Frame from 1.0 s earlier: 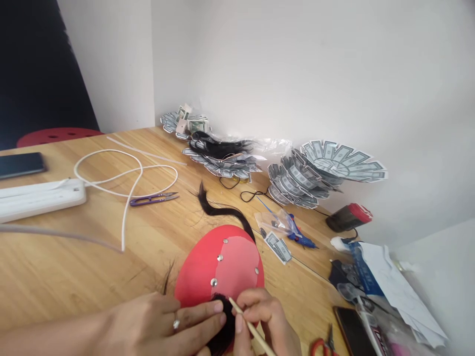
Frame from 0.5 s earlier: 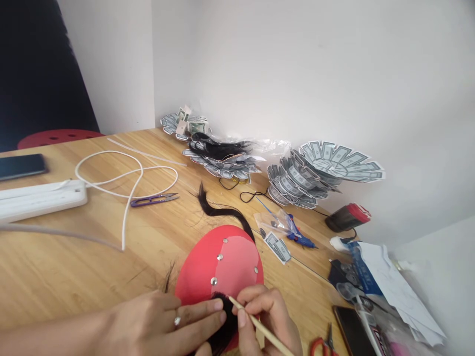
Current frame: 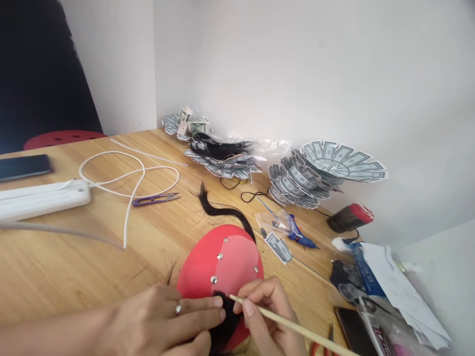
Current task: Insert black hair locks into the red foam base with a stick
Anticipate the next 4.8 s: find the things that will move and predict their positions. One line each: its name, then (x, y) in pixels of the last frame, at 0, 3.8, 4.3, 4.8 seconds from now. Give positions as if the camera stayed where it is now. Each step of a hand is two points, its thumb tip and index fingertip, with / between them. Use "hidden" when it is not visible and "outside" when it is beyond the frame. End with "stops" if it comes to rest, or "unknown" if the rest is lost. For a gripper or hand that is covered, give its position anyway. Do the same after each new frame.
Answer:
thin wooden stick: (294, 326) hidden hidden (321, 324)

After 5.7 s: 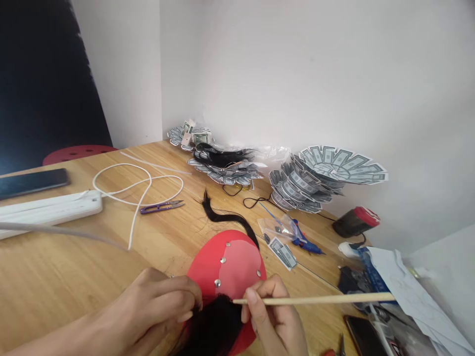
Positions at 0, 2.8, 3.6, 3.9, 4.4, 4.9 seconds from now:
thin wooden stick: (313, 300) (264, 331) (278, 330) (277, 331) (275, 332) (290, 330)
small black hair lock: hidden (221, 282) (219, 272) stops
left hand: (186, 310)/(201, 322) (210, 283)/(228, 285) (212, 271)/(224, 287) (213, 271)/(225, 287) (213, 271)/(224, 287) (212, 273)/(222, 290)
right hand: (252, 285)/(249, 312) (245, 307)/(245, 316) (246, 298)/(248, 314) (246, 299)/(247, 315) (245, 298)/(246, 314) (244, 295)/(243, 313)

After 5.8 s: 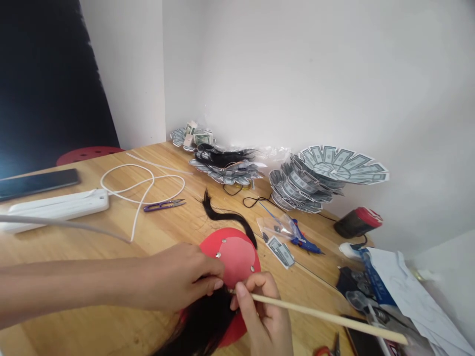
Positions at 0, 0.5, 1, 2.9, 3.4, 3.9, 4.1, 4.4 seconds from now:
thin wooden stick: (319, 314) (315, 309) (308, 300) hidden hidden (310, 305) (309, 303) (307, 300)
left hand: (216, 279)/(216, 300) (216, 279)/(214, 292) (181, 290)/(200, 307) (204, 262)/(210, 283) (188, 318)/(197, 337) (189, 319)/(202, 333) (193, 312)/(214, 322) (193, 308)/(212, 319)

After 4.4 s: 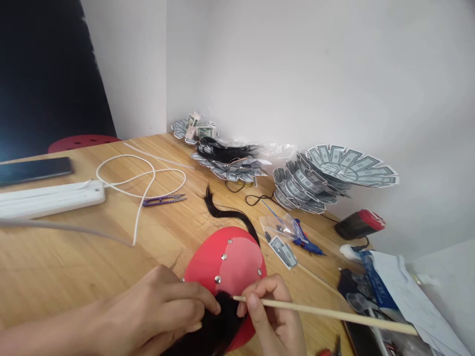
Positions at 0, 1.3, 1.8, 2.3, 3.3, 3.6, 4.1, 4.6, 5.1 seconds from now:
thin wooden stick: (324, 312) (326, 301) (353, 324) (281, 329) (256, 330) (247, 330) (199, 335) (268, 353) (257, 330)
small black hair lock: hidden (189, 279) (176, 200) (200, 246) stops
left hand: (200, 320)/(221, 332) (193, 275)/(193, 292) (168, 198)/(167, 208) (190, 246)/(190, 254) stops
right hand: (253, 288)/(249, 303) (260, 276)/(259, 306) (274, 281)/(272, 295) (261, 301)/(259, 290) unknown

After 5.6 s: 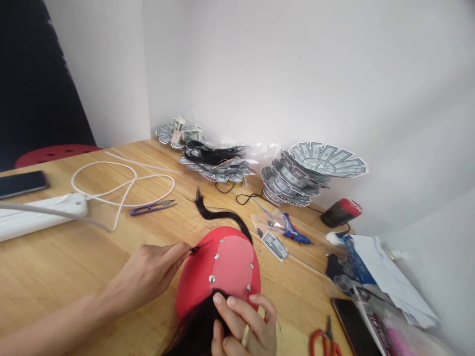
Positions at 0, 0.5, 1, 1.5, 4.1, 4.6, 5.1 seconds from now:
thin wooden stick: (246, 335) (244, 338) (240, 343) (237, 345) hidden hidden (277, 328)
left hand: (182, 252)/(186, 259) (181, 251)/(185, 260) (183, 254)/(185, 260) (182, 249)/(184, 259) (200, 313)/(199, 330) (206, 312)/(203, 329) (203, 328)/(199, 330)
right hand: (223, 314)/(225, 344) (224, 318)/(221, 346) (224, 318)/(217, 345) (220, 326)/(214, 347) unknown

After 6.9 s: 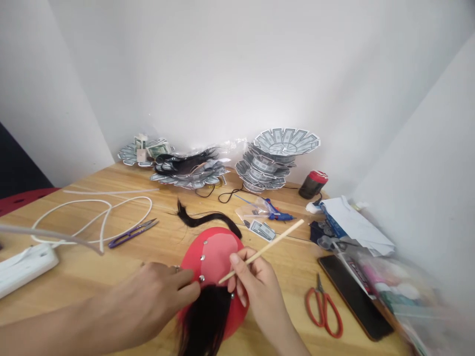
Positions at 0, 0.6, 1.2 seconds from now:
thin wooden stick: (261, 251) (267, 257) (279, 273)
left hand: (168, 290)/(185, 309) (194, 300)/(216, 295) (197, 296)/(216, 295)
right hand: (231, 249)/(232, 272) (237, 257)/(234, 276) (236, 267)/(232, 284)

